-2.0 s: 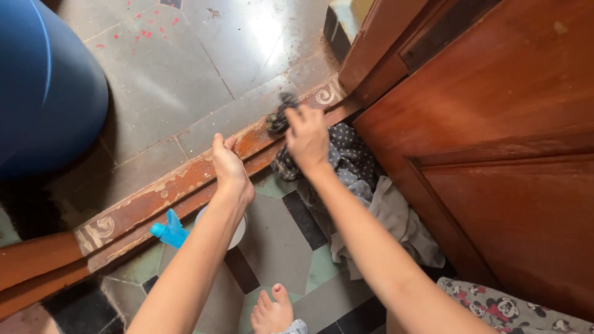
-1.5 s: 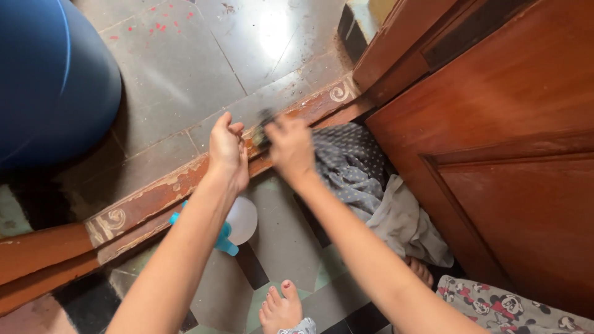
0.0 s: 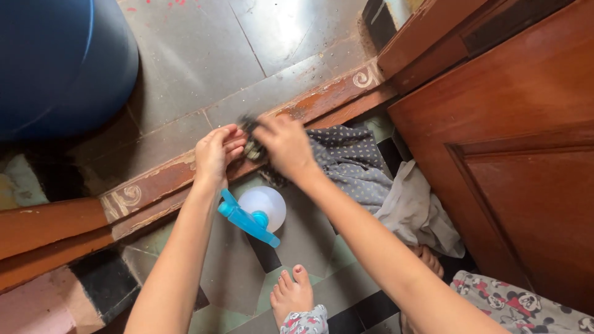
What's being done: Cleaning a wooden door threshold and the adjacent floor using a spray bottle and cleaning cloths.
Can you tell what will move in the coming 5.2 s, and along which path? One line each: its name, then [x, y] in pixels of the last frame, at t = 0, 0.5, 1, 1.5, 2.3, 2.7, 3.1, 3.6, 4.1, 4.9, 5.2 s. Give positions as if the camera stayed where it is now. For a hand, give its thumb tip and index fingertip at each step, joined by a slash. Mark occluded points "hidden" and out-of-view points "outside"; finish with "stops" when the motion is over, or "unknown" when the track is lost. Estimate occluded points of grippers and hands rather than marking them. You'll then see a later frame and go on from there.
dark polka-dot and light grey cloth: [362, 176] [362, 174] [365, 173] [368, 173] [364, 171] [362, 172] [360, 174] [362, 173] [348, 178] [331, 179] [320, 183]
left hand: [225, 129]/[235, 127] [223, 127]/[232, 122] [205, 140]/[212, 131] [217, 154]/[227, 148] [221, 148]/[233, 142] [226, 147]/[236, 143] [231, 140]/[241, 136] [228, 141]/[239, 137] [264, 163]/[271, 149] [231, 170]/[236, 159] [158, 221]/[159, 203]
right hand: [262, 145]/[253, 136] [285, 129]/[273, 118] [304, 131]/[297, 116] [300, 145]/[292, 140] [299, 144]/[294, 138] [290, 147]/[282, 144] [285, 147]/[279, 143] [297, 139]/[292, 133] [274, 149]/[271, 130] [265, 172]/[262, 162] [253, 181]/[246, 169]

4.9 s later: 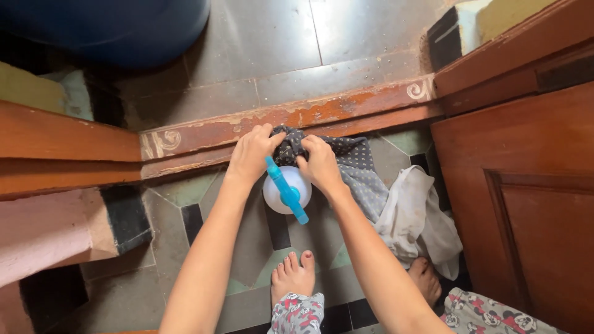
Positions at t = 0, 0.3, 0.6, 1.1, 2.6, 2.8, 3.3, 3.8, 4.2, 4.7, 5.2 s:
dark polka-dot and light grey cloth: [362, 181] [351, 181] [349, 185] [339, 177] [350, 171] [348, 174] [357, 171] [346, 178] [343, 179] [322, 196] [322, 196]
white spray bottle with blue trigger: [287, 191] [287, 191] [287, 191] [287, 191] [287, 191] [287, 191] [287, 191] [280, 202] [274, 199] [182, 256] [140, 297]
left hand: [272, 144]/[280, 135] [190, 171]/[197, 154] [238, 159]/[246, 146] [190, 168]/[193, 155] [237, 161]/[246, 148] [233, 157]/[237, 145] [284, 145]/[286, 137] [283, 144]/[290, 129] [285, 137]/[282, 134] [148, 238]/[177, 231] [122, 310]/[132, 290]
right hand: [301, 156]/[301, 146] [290, 160]/[287, 147] [289, 160]/[282, 150] [290, 158]/[284, 149] [299, 146]/[299, 138] [293, 154]/[293, 146] [309, 168]/[297, 162] [270, 216]/[276, 187] [257, 209]/[269, 193] [179, 282]/[175, 262] [148, 318]/[125, 297]

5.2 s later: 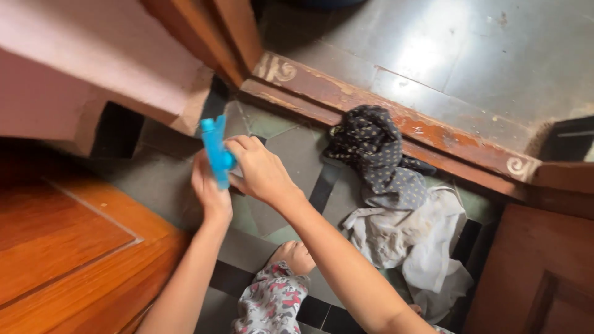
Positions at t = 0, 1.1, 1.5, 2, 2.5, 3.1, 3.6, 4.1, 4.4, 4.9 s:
dark polka-dot and light grey cloth: [392, 188] [440, 183] [412, 175] [419, 179] [412, 172] [445, 178] [437, 175] [444, 179] [429, 169] [437, 176]
white spray bottle with blue trigger: [221, 158] [251, 145] stops
left hand: [207, 157]/[216, 149] [380, 120]/[389, 100] [376, 119]/[388, 99] [378, 126]/[398, 102] [376, 128]/[394, 101] [377, 128]/[396, 104] [382, 128]/[400, 98] [384, 144]/[400, 130] [354, 126]/[363, 104] [371, 134]/[378, 110]
right hand: [228, 176]/[225, 147] [409, 129]/[415, 103] [420, 146]/[410, 129] [429, 137]/[426, 120] [431, 136]/[445, 108] [438, 138]/[454, 111] [408, 126]/[412, 100] [424, 148]/[426, 133] [391, 138]/[392, 120] [403, 144]/[407, 123]

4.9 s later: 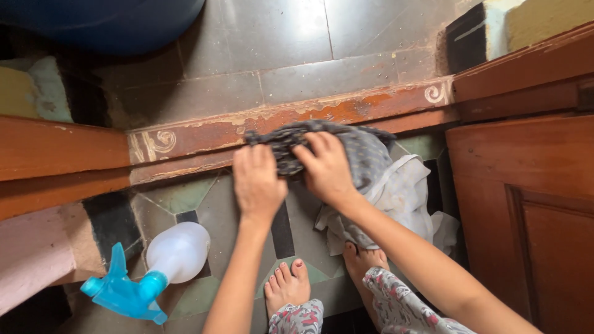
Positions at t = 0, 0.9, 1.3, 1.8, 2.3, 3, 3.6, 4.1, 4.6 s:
dark polka-dot and light grey cloth: [360, 165] [382, 159] [351, 167] [371, 158] [367, 152] [348, 152] [319, 174] [294, 160] [315, 163]
left hand: [275, 169]/[264, 145] [300, 169]/[297, 138] [260, 178]/[243, 153] [299, 165]/[292, 142] [283, 169]/[274, 144] [302, 168]/[306, 134] [292, 151]/[268, 128] [267, 159]/[259, 140] [317, 168]/[284, 133]
right hand: [308, 164]/[297, 146] [336, 155]/[328, 134] [288, 177]/[271, 164] [364, 138]/[355, 112] [318, 146]/[309, 120] [335, 150]/[334, 113] [302, 160]/[292, 142] [297, 151]/[287, 127] [315, 154]/[311, 120]

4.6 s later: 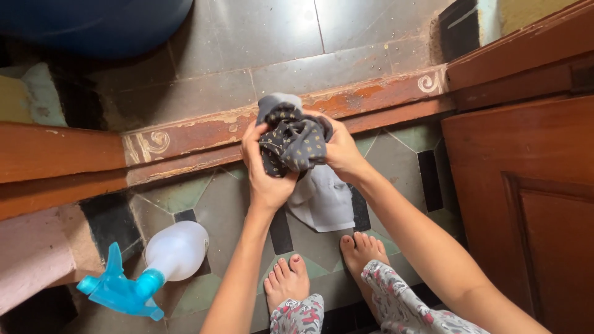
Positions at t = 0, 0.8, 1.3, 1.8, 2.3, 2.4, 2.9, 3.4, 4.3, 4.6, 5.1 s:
dark polka-dot and light grey cloth: [302, 156] [290, 130] [295, 116] [384, 98] [435, 79] [410, 79] [360, 97] [317, 105] [313, 107] [287, 118] [178, 157]
left hand: [305, 161]/[269, 127] [261, 140]/[272, 131] [264, 137]/[260, 121] [337, 127]/[339, 109] [388, 112]/[395, 79] [384, 116]/[391, 80] [332, 128]/[331, 90] [288, 143]/[278, 109] [280, 156]/[270, 115] [309, 156]/[307, 97] [176, 172]/[156, 153]
right hand: [302, 147]/[297, 114] [296, 170]/[281, 136] [301, 150]/[279, 120] [373, 122]/[374, 94] [412, 100]/[425, 69] [392, 108]/[400, 75] [345, 125]/[341, 96] [323, 136]/[309, 106] [313, 148]/[292, 116] [310, 156]/[308, 106] [249, 162]/[216, 151]

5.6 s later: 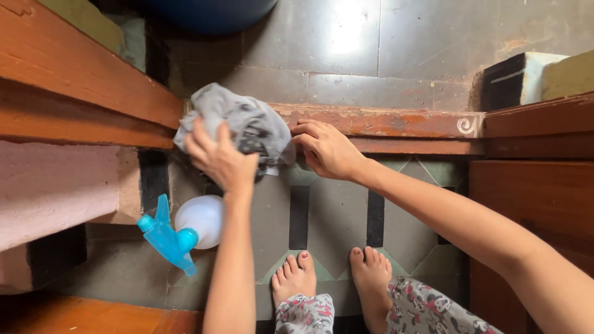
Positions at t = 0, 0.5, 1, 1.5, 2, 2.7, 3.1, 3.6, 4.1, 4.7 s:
dark polka-dot and light grey cloth: [237, 130] [247, 133] [249, 140] [227, 139] [228, 143] [252, 136] [261, 139] [267, 133] [260, 134] [230, 127]
left hand: [252, 146]/[230, 126] [259, 150]/[243, 135] [253, 159]/[241, 138] [223, 151]/[208, 136] [230, 152]/[212, 136] [251, 160]/[248, 139] [278, 171]/[269, 136] [275, 162]/[274, 133] [256, 157]/[260, 134] [226, 137]/[217, 115]

